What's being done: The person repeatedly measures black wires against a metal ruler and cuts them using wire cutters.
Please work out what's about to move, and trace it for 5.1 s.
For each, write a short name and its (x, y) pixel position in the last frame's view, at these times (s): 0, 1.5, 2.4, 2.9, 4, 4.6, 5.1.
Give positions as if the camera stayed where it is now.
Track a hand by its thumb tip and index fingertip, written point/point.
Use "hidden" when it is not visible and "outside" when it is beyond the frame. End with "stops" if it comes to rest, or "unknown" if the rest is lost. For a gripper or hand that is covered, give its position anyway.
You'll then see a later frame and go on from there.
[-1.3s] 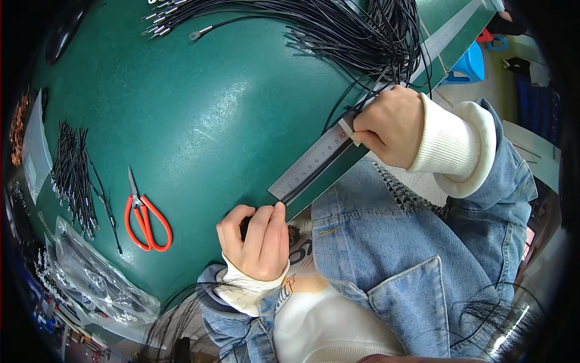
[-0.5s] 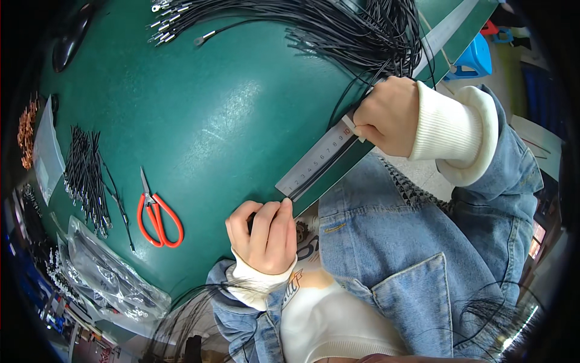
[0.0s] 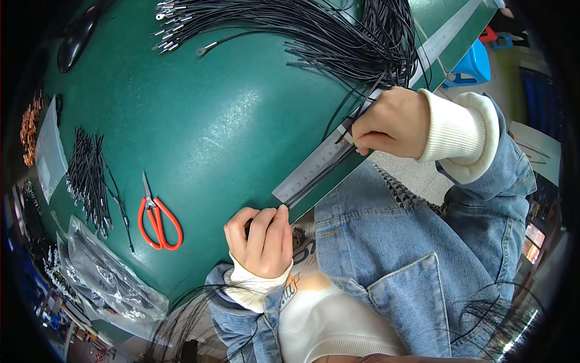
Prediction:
red-handled scissors: (154, 212) (154, 212) (162, 206) (259, 234) (299, 187) (295, 186) (196, 161)
pair of black wires with ring terminals: (320, 176) (318, 175) (208, 159) (201, 144) (207, 164) (200, 174) (191, 170)
left hand: (276, 218)/(281, 210) (275, 219)/(280, 209) (168, 236)/(155, 223) (268, 239)/(260, 216) (297, 200)/(288, 172) (301, 191)/(303, 183) (192, 178)/(181, 158)
right hand: (364, 142)/(369, 146) (357, 137)/(367, 133) (294, 131)/(300, 141) (287, 127)/(293, 138) (293, 141)/(294, 149) (285, 145)/(286, 151) (328, 173)/(332, 169)

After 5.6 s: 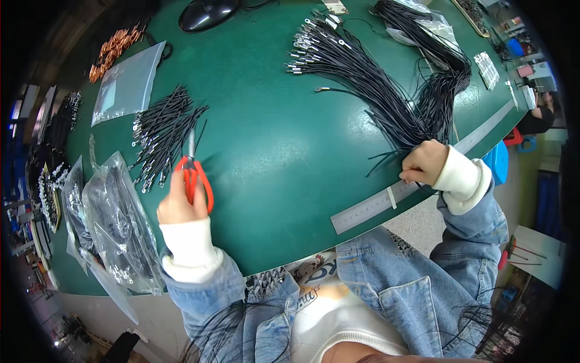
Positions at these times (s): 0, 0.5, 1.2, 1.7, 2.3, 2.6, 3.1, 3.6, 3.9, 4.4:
red-handled scissors: (192, 174) (240, 200) (239, 195) stops
pair of black wires with ring terminals: hidden hidden (336, 176) (352, 215) (349, 219) (351, 219) (358, 216) stops
left hand: (197, 180)/(187, 170) (237, 217)/(229, 206) (300, 229)/(278, 198) (316, 238)/(325, 226) (319, 247)/(326, 227) (320, 247)/(328, 226) (320, 247)/(327, 226) (318, 245)/(327, 226) stops
right hand: (402, 180)/(407, 177) (363, 70)/(366, 66) (378, 169)/(369, 172) (381, 205)/(380, 206) (372, 215)/(376, 210) (372, 213)/(376, 209) (390, 205)/(395, 201) (392, 202)/(398, 200) (391, 200)/(398, 197) (392, 197)/(397, 200)

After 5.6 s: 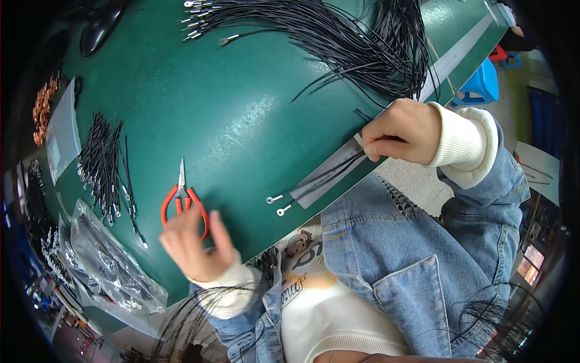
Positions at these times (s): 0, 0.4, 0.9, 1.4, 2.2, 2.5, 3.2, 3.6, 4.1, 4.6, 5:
red-handled scissors: (183, 200) (180, 221) (285, 217) (301, 197) (301, 196) (296, 196) (164, 163) (182, 199) (180, 207) stops
pair of black wires with ring terminals: (322, 179) (254, 167) (220, 181) (226, 186) (223, 186) (209, 180) hidden hidden hidden hidden hidden
three black wires with ring terminals: hidden hidden hidden hidden hidden hidden hidden hidden hidden (221, 56) (291, 173)
left hand: (215, 213)/(195, 201) (186, 234)/(175, 227) (285, 228)/(278, 199) (304, 209)/(289, 177) (299, 201)/(295, 183) (304, 202)/(299, 189) (165, 171)/(156, 166) (186, 209)/(171, 203) (195, 226)/(183, 220) (233, 221)/(215, 211) (288, 230)/(219, 158)
right hand: (374, 148)/(381, 156) (326, 138)/(333, 146) (298, 156)/(302, 161) (306, 158)/(311, 165) (299, 158)/(302, 160) (292, 155)/(294, 157) (365, 140)/(371, 138) (316, 8)/outside outside (290, 59)/(286, 71) (347, 167)/(343, 168)

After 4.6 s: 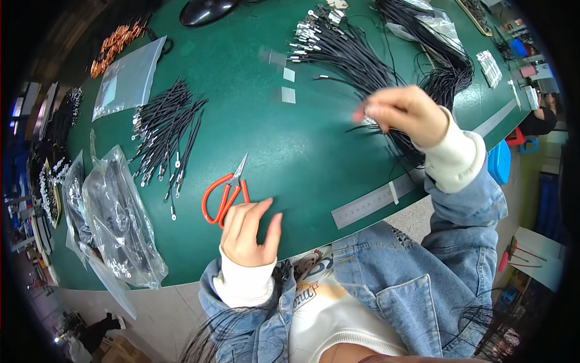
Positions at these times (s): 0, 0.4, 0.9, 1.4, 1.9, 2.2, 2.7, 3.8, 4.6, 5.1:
three black wires with ring terminals: (322, 91) (336, 191) (351, 212) stops
left hand: (275, 217)/(268, 202) (321, 235)/(285, 163) (328, 235)/(332, 220) (330, 234)/(333, 221) (325, 238)/(336, 221) (319, 234)/(332, 217) (321, 236)/(330, 221) (317, 243)/(325, 224) (320, 235)/(328, 224) (320, 235)/(328, 226)
right hand: (367, 112)/(357, 118) (379, 194)/(373, 197) (381, 210)/(384, 211) (381, 213)/(381, 211) (388, 204)/(392, 207) (380, 204)/(386, 202) (379, 205)/(383, 201) (376, 213)/(382, 207) (382, 208)/(389, 202) (383, 204)/(391, 201)

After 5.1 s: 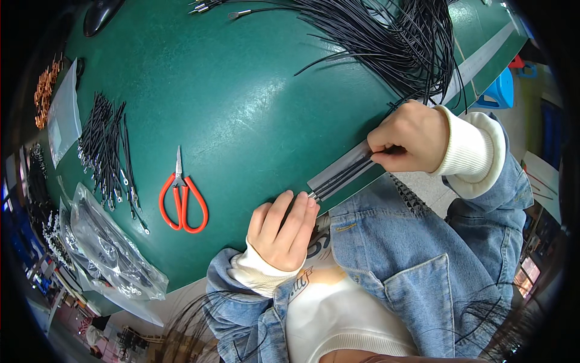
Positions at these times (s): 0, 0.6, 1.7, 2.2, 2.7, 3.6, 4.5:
three black wires with ring terminals: (343, 178) (343, 179) (353, 173) (349, 169) stops
right hand: (379, 159)/(389, 153) (377, 167)/(388, 157) (400, 156)/(402, 147) (392, 146)/(402, 146) (392, 144)/(400, 144) (390, 142)/(396, 144) (388, 140)/(395, 141)

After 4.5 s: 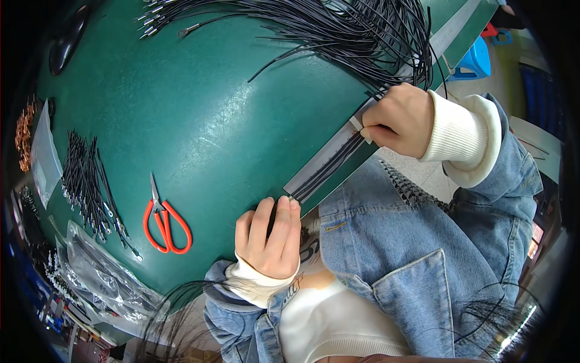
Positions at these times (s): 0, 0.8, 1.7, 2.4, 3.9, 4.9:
red-handled scissors: (161, 215) (161, 215) (290, 229) (306, 197) stops
three black wires with ring terminals: (327, 167) (318, 167) (200, 177) (200, 180) (197, 180) (196, 173)
left hand: (289, 215)/(292, 203) (233, 222)/(227, 214) (291, 239)/(287, 208) (308, 215)/(292, 177) (308, 218)/(280, 174) (304, 214)/(297, 191)
right hand: (371, 132)/(379, 131) (376, 140)/(385, 146) (282, 155)/(307, 167) (293, 156)/(305, 168) (296, 161)/(312, 169) (296, 163)/(310, 168)

